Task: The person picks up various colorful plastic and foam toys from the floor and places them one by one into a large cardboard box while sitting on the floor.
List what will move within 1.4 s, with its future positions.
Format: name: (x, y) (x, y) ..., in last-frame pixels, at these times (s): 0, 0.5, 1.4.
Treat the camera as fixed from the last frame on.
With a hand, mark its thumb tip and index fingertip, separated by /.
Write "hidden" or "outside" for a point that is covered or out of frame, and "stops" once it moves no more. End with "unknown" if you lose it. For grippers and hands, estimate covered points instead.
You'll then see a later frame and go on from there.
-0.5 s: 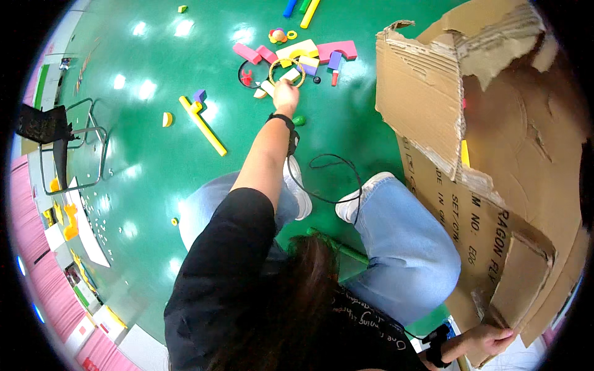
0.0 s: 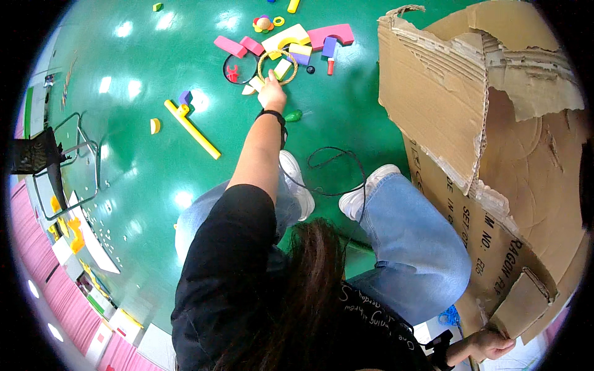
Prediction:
tan ring: (277, 68) (268, 69) (494, 138)
large cardboard box: (492, 176) (484, 186) (506, 256)
left hand: (275, 91)/(266, 71) (275, 80)/(268, 74) (478, 145)/(492, 130)
right hand: (512, 341)/(513, 333) (515, 331)/(517, 326) (516, 302)/(513, 299)

